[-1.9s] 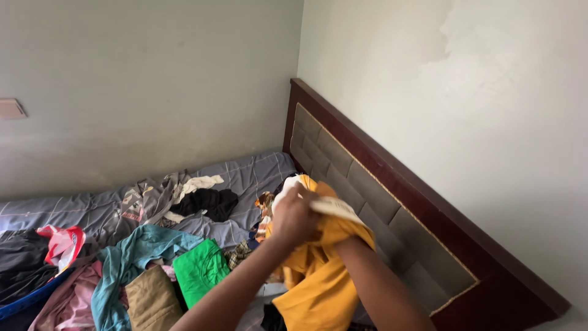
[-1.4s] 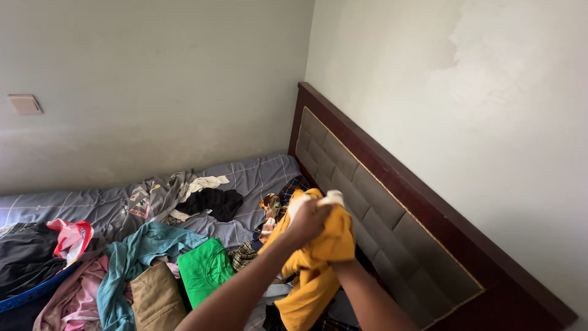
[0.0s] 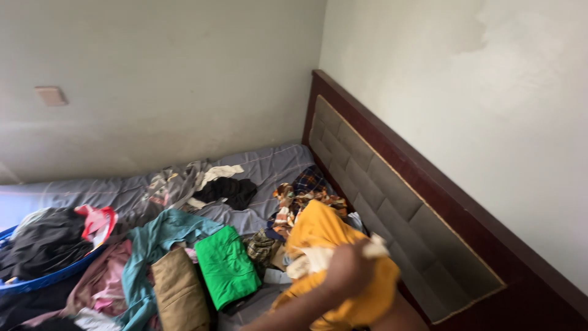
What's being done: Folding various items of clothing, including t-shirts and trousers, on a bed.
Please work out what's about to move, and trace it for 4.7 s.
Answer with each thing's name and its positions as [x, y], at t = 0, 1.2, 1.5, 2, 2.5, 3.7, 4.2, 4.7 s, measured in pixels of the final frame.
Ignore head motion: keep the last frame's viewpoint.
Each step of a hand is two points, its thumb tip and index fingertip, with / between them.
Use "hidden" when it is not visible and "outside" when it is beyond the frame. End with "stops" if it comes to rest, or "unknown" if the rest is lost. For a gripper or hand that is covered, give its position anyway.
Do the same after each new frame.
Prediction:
mustard yellow trousers: [326, 262] [343, 271] [313, 242] [283, 227] [272, 251] [309, 231] [314, 185] [328, 235]
left hand: [374, 257]/[373, 244] [367, 239]/[367, 238] [266, 198]/[265, 183] [144, 169]/[150, 175] [212, 156]/[215, 171] [250, 239]/[248, 217] [208, 87]/[219, 65] [259, 110]/[250, 94]
right hand: [389, 229]/[390, 217] [439, 233]/[435, 229] [465, 195]/[459, 196] [475, 197]/[468, 200] [422, 200]/[426, 191] [415, 161]/[423, 175] [527, 89]/[509, 72] [520, 144]/[537, 132]

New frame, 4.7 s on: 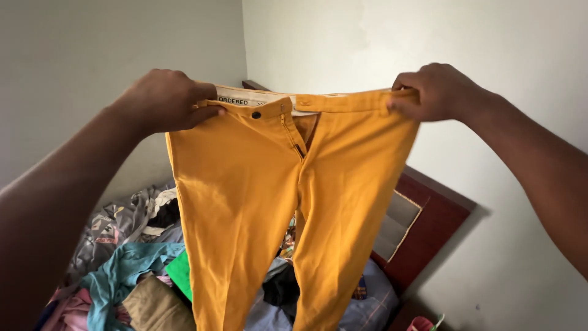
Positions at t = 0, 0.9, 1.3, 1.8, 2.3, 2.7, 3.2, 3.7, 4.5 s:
mustard yellow trousers: [289, 198] [308, 222] [305, 203] [309, 189] [301, 196] [299, 199] [293, 203] [294, 199] [275, 186]
left hand: [218, 113]/[208, 103] [260, 150]/[261, 149] [287, 130]/[280, 132] [295, 115]/[289, 115] [300, 126]/[297, 126] [308, 133]/[305, 129] [306, 120]/[284, 124] [299, 120]/[291, 117] [211, 101]/[216, 104]
right hand: [391, 107]/[400, 98] [345, 152]/[345, 153] [336, 135]/[332, 141] [343, 110]/[344, 123] [336, 127]/[332, 129] [323, 134]/[317, 130] [314, 129]/[309, 123] [314, 122]/[303, 112] [346, 122]/[344, 122]

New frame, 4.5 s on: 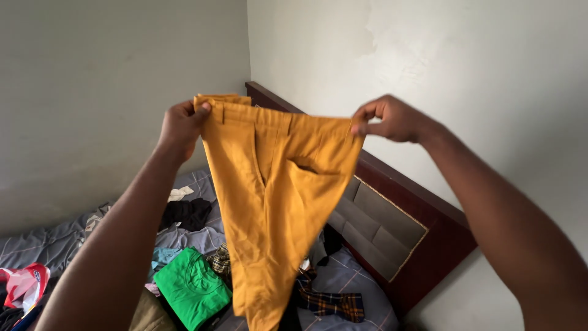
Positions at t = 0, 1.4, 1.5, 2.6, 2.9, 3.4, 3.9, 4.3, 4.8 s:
mustard yellow trousers: [274, 198] [277, 181] [277, 182] [271, 213] [271, 216] [274, 228] [273, 249] [273, 263] [266, 255]
left hand: [207, 104]/[212, 106] [197, 67]/[202, 66] [195, 74]/[201, 71] [230, 150]/[228, 146] [239, 167]/[237, 164] [266, 191]/[254, 171] [250, 318]/[243, 314] [241, 328]/outside [239, 314]/[241, 315]
right hand: [353, 131]/[351, 130] [378, 104]/[372, 89] [390, 100]/[385, 85] [329, 154]/[332, 150] [314, 165]/[317, 163] [300, 194]/[306, 178] [277, 301]/[280, 286] outside [270, 315]/[263, 320]

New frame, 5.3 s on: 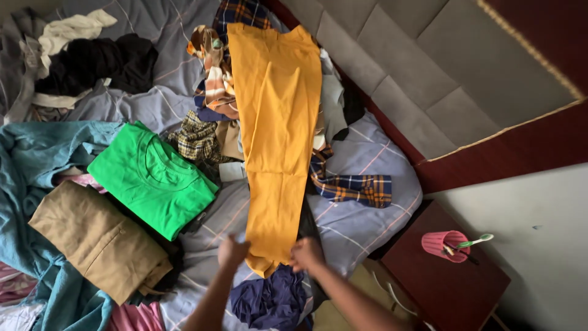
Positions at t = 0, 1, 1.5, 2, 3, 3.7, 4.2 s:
mustard yellow trousers: [276, 143] [270, 143] [269, 152] [270, 158] [274, 154] stops
left hand: [249, 242]/[234, 234] [260, 283]/[257, 279] [237, 291]/[241, 287] [236, 294]/[239, 287] [262, 275]/[248, 265] [256, 273]/[245, 270] [275, 241]/[262, 216]
right hand: [291, 250]/[291, 251] [271, 263]/[274, 266] [275, 283]/[276, 291] [283, 292]/[288, 299] [305, 292]/[306, 284] [303, 264]/[313, 272] [285, 234]/[297, 213]

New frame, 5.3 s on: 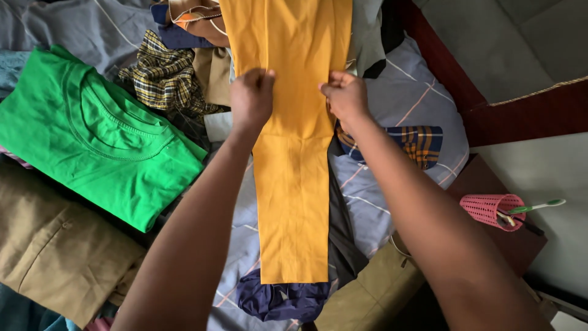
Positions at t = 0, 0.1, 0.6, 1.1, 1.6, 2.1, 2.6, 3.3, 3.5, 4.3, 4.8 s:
mustard yellow trousers: [292, 97] [294, 99] [295, 114] [292, 114] [289, 117] [298, 126] [286, 117] [285, 120] [288, 124] [285, 124] [287, 118]
left hand: [273, 73]/[263, 84] [266, 84]/[259, 104] [275, 131]/[264, 133] [277, 187]/[256, 180] [262, 176]/[274, 179] [270, 193]/[274, 185] [253, 298]/[267, 297] [289, 262]/[272, 232] [294, 234]/[282, 202] [285, 245]/[275, 217] [267, 274]/[249, 259]
right hand: [323, 85]/[329, 75] [326, 95]/[326, 93] [324, 131]/[324, 135] [313, 190]/[317, 194] [343, 181]/[327, 178] [362, 200]/[353, 188] [322, 296]/[315, 299] [304, 251]/[322, 224] [301, 223]/[313, 196] [309, 237]/[312, 214] [295, 296]/[285, 274]

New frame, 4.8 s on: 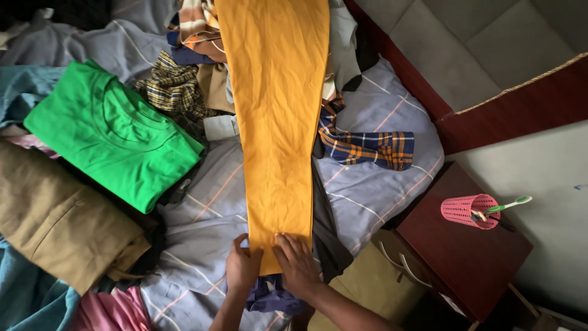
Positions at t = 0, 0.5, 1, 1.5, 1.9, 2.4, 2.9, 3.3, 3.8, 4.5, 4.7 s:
mustard yellow trousers: [277, 106] [279, 107] [275, 110] [278, 84] [276, 62] [281, 73] [274, 67] [273, 65] [268, 100] [269, 95] [273, 91]
left hand: [259, 247]/[243, 235] [263, 261]/[249, 232] [251, 255]/[218, 226] [282, 195]/[287, 189] [235, 175]/[265, 189] [258, 189]/[256, 195] [274, 210]/[274, 180] [272, 201]/[278, 176] [271, 249]/[281, 226] [256, 240]/[258, 230] [255, 207]/[262, 203]
right hand: [284, 265]/[275, 244] [299, 287]/[289, 256] [285, 276]/[275, 260] [285, 242]/[284, 240] [286, 176]/[289, 174] [304, 192]/[304, 190] [288, 205]/[282, 192] [290, 202]/[286, 199] [291, 246]/[291, 245] [298, 224]/[292, 220] [302, 190]/[300, 186]

